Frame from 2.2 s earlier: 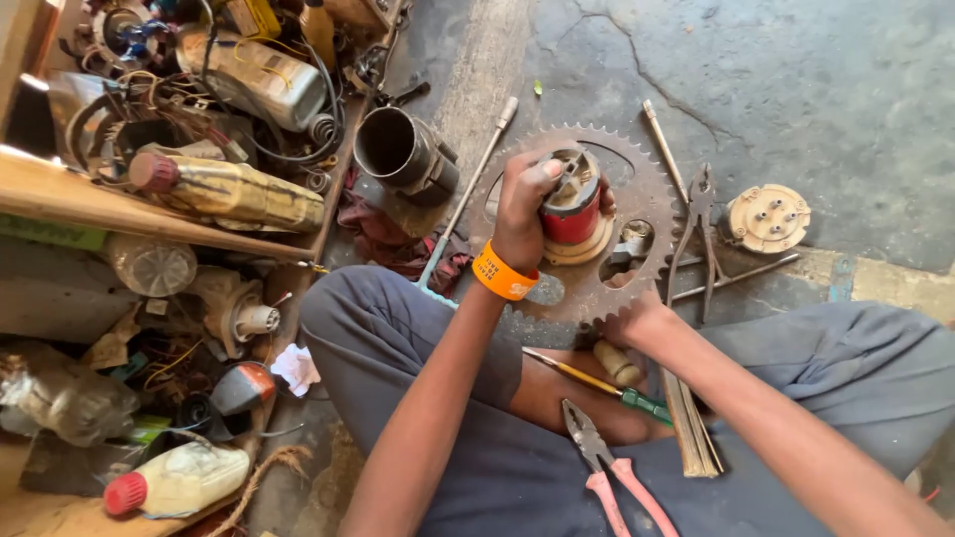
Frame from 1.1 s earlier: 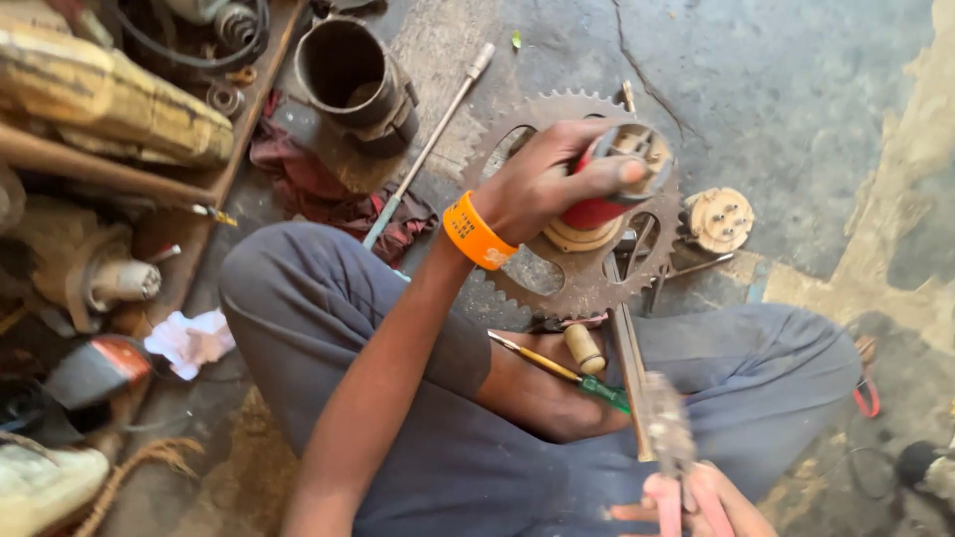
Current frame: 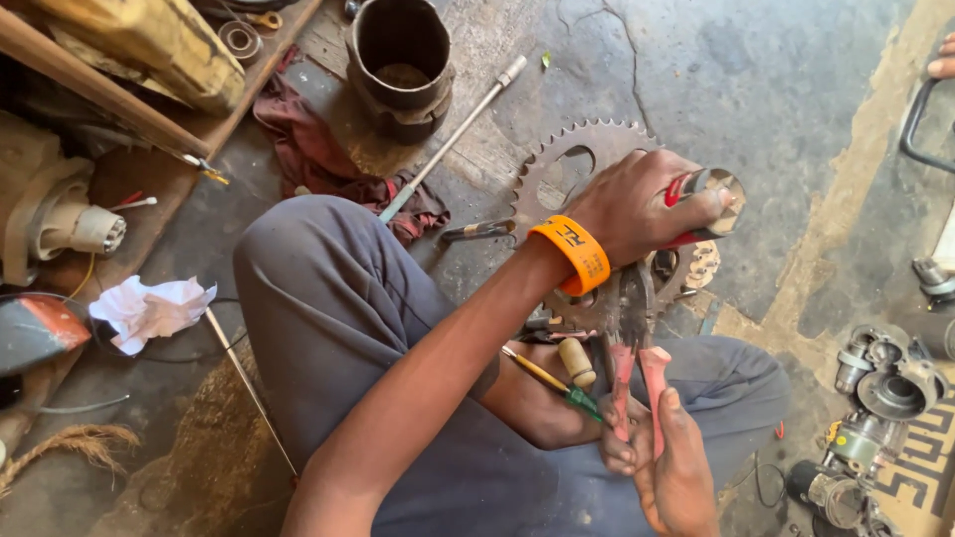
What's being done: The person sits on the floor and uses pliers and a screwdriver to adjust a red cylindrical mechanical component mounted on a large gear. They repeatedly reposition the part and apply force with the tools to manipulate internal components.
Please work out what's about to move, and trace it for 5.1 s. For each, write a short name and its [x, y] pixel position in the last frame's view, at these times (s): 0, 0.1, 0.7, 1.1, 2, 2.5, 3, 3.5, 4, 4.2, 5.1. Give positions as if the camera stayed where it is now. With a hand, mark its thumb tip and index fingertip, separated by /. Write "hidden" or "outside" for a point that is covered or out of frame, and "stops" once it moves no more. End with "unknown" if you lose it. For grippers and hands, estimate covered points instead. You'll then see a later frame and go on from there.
red cylindrical component with beige flange: [679, 213] [677, 217] [670, 219] [688, 209] [668, 224] [662, 229] [664, 209] [690, 207] [649, 212] [666, 222] [642, 260]
pink-handled pliers: [636, 358] [647, 373] [632, 366] [647, 388] [622, 370] [617, 401] [605, 353] [585, 393] [568, 393] [565, 398] [591, 398]
left hand: [729, 203]/[669, 217] [720, 205]/[673, 218] [713, 200]/[680, 199] [723, 206]/[684, 218] [707, 209]/[689, 190] [708, 206]/[663, 216] [695, 202]/[686, 180] [723, 169]/[689, 165] [696, 146]/[686, 175] [724, 149]/[702, 185] [660, 255]/[662, 216]
right hand: [679, 401]/[627, 367] [687, 412]/[638, 373] [679, 405]/[633, 367] [681, 425]/[634, 387] [670, 409]/[619, 375] [659, 414]/[602, 379] [654, 385]/[592, 363] [628, 435]/[581, 393] [607, 456]/[576, 399] [622, 451]/[579, 400] [655, 455]/[613, 407]

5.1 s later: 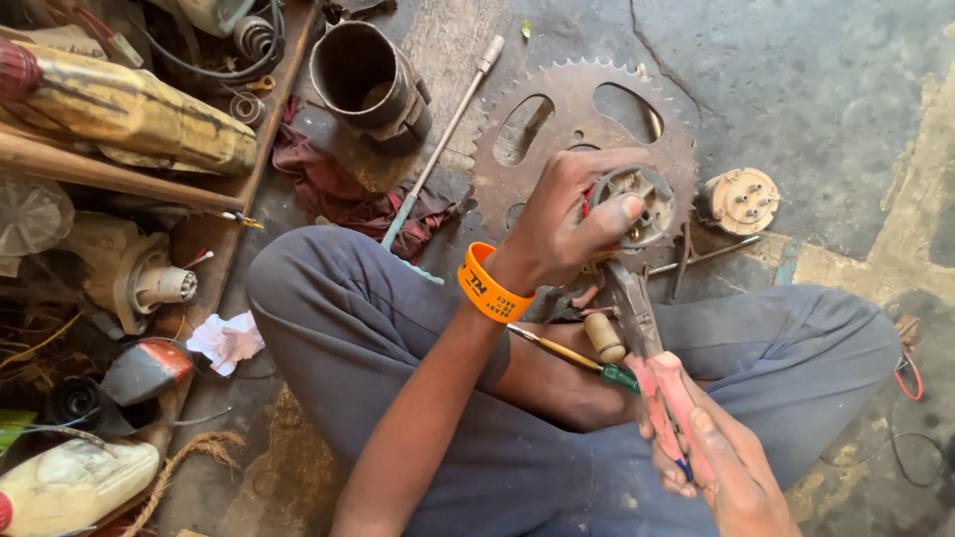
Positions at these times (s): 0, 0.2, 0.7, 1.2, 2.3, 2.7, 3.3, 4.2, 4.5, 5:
red cylindrical component with beige flange: [622, 218] [622, 219] [620, 219] [629, 240] [592, 233] [604, 215] [645, 230] [636, 222] [650, 220] [637, 223]
pink-handled pliers: [654, 365] [674, 378] [647, 360] [663, 411] [594, 396] [598, 411] [652, 345] [728, 313] [733, 315] [633, 317]
left hand: [631, 210]/[642, 163] [633, 212]/[644, 164] [637, 198]/[645, 164] [640, 214]/[650, 168] [595, 206]/[601, 186] [581, 156]/[592, 171] [642, 157]/[660, 190] [644, 200]/[654, 166] [658, 199]/[670, 131] [653, 203]/[669, 137]
right hand: [710, 422]/[668, 374] [716, 412]/[662, 377] [695, 402]/[659, 362] [697, 423]/[640, 386] [628, 435]/[583, 419] [626, 451]/[581, 412] [699, 392]/[626, 338] [735, 340]/[688, 281] [742, 341]/[686, 296] [672, 344]/[608, 309]

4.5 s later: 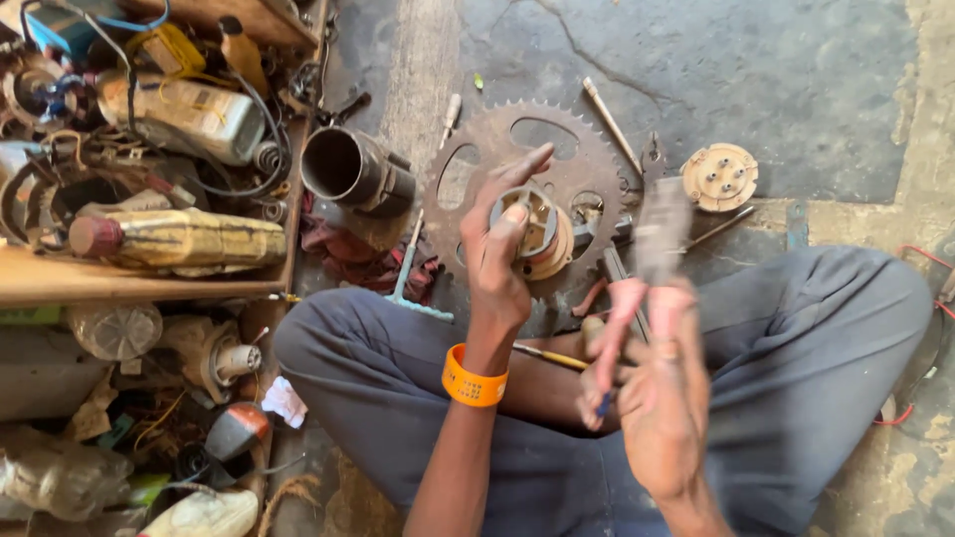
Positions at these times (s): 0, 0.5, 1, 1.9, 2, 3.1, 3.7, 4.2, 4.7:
red cylindrical component with beige flange: [531, 233] [522, 237] [530, 251] [507, 227] [506, 222] [523, 212] [527, 209] stops
pink-handled pliers: [649, 295] [576, 315] [583, 335] [642, 306] [642, 307] [635, 314] stops
left hand: [513, 218]/[538, 153] [513, 222]/[541, 157] [503, 231]/[533, 170] [548, 253]/[493, 214] [537, 256]/[498, 203] [547, 252]/[528, 190] [555, 250]/[526, 181] stops
right hand: [654, 319]/[609, 286] [604, 333]/[561, 310] [602, 343]/[587, 289] [644, 337]/[614, 297] [644, 338]/[620, 294] [632, 343]/[608, 301] stops

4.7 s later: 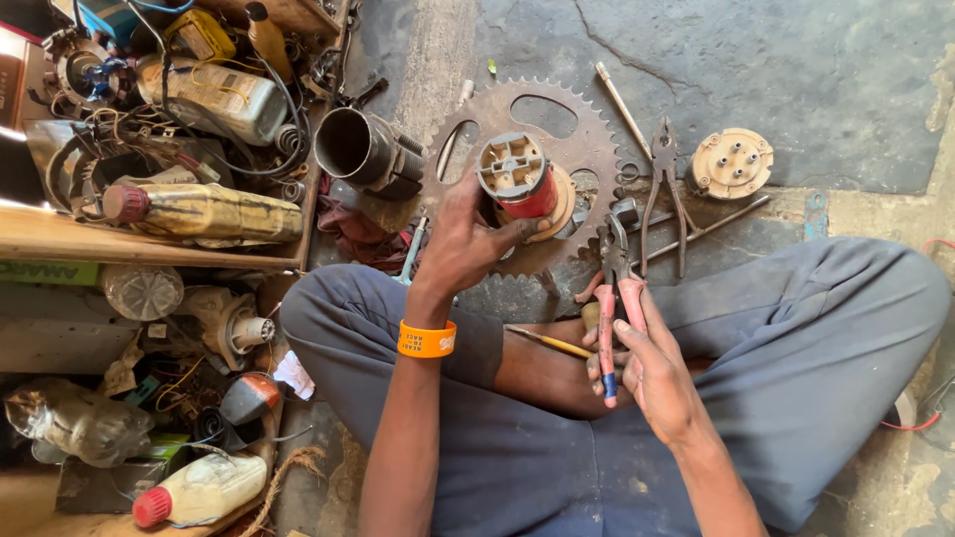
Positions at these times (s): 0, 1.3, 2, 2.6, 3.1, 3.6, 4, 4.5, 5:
red cylindrical component with beige flange: [524, 183] [568, 183] [546, 178] [547, 172] [551, 169] [574, 171] [545, 188] [545, 200] [502, 210]
pink-handled pliers: [618, 292] [584, 456] stops
rusty bare-metal pliers: [664, 186] [664, 186] [664, 186] [664, 186] [664, 186] [664, 186] [664, 186] [664, 186] [740, 266]
left hand: [545, 224]/[520, 155] [593, 220]/[567, 128] [602, 211]/[575, 147] [601, 211]/[574, 151] [611, 201]/[585, 138] [590, 212]/[569, 133] [561, 231]/[539, 152] [559, 238]/[536, 162] [472, 235]/[499, 117]
right hand: [621, 323]/[606, 284] [683, 382]/[694, 262] [542, 210]/[525, 125] [544, 205]/[529, 122] [539, 204]/[520, 114] [791, 400]/[805, 334] [750, 439]/[753, 399] [678, 257]/[736, 212] [756, 357]/[746, 291]

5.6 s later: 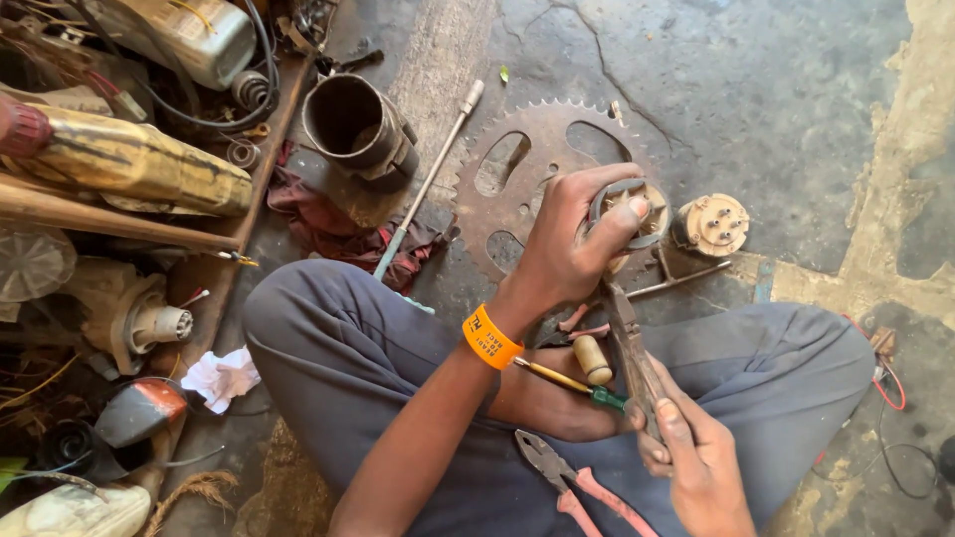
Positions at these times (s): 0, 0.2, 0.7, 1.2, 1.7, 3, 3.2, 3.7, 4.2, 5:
red cylindrical component with beige flange: [619, 222] [619, 221] [618, 228] [612, 219] [608, 227] [617, 236] [612, 232] [603, 232] [601, 233] [590, 225]
rusty bare-metal pliers: [637, 358] [658, 371] [651, 369] [638, 341] [647, 359] [713, 285] [660, 292] [652, 290] [647, 285] [665, 275]
left hand: [635, 208]/[635, 185] [640, 207]/[639, 183] [631, 211]/[631, 195] [626, 191]/[626, 186] [621, 202]/[616, 190] [616, 200]/[584, 125] [624, 201]/[586, 121] [610, 205]/[581, 129] [608, 205]/[578, 129] [580, 204]/[562, 135]
right hand: [667, 415]/[649, 370] [679, 414]/[656, 367] [680, 423]/[661, 377] [671, 416]/[652, 368] [666, 403]/[648, 356] [670, 338]/[689, 270] [630, 359]/[652, 278] [626, 357]/[651, 271] [626, 355]/[648, 269] [635, 335]/[685, 251]

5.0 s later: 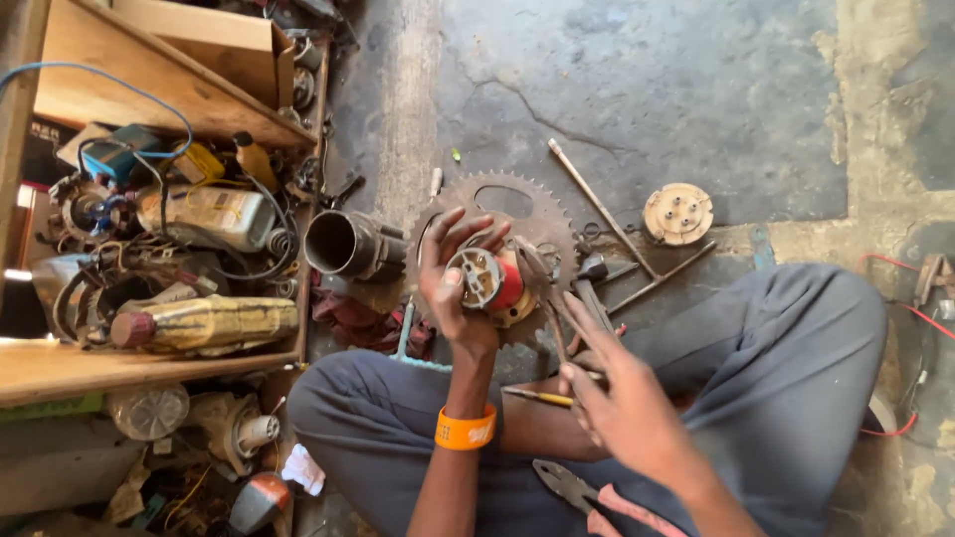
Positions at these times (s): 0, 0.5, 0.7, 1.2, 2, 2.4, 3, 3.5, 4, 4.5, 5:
red cylindrical component with beige flange: [494, 282] [505, 284] [503, 282] [485, 277] [485, 287] [472, 292] [456, 300] [459, 300] [441, 295] [448, 297] [460, 300]
rusty bare-metal pliers: [555, 310] [613, 316] [608, 313] [598, 314] [595, 322] [593, 320] [636, 297] [532, 342] [514, 338] [525, 331] [592, 337]
left hand: [459, 274]/[465, 216] [541, 295]/[469, 263] [538, 293]/[466, 251] [516, 300]/[471, 252] [510, 312]/[473, 268] [485, 324]/[471, 262] [440, 312]/[418, 239] [447, 277]/[478, 225] [422, 286]/[447, 209] [425, 284]/[453, 215] [432, 284]/[464, 217]
right hand: [568, 365]/[582, 283] [599, 366]/[617, 304] [598, 360]/[614, 301] [588, 357]/[604, 300] [584, 359]/[598, 303] [585, 354]/[598, 302] [647, 344]/[649, 283] [547, 399]/[543, 340] [509, 402]/[535, 325] [520, 391]/[542, 316] [564, 382]/[601, 303]

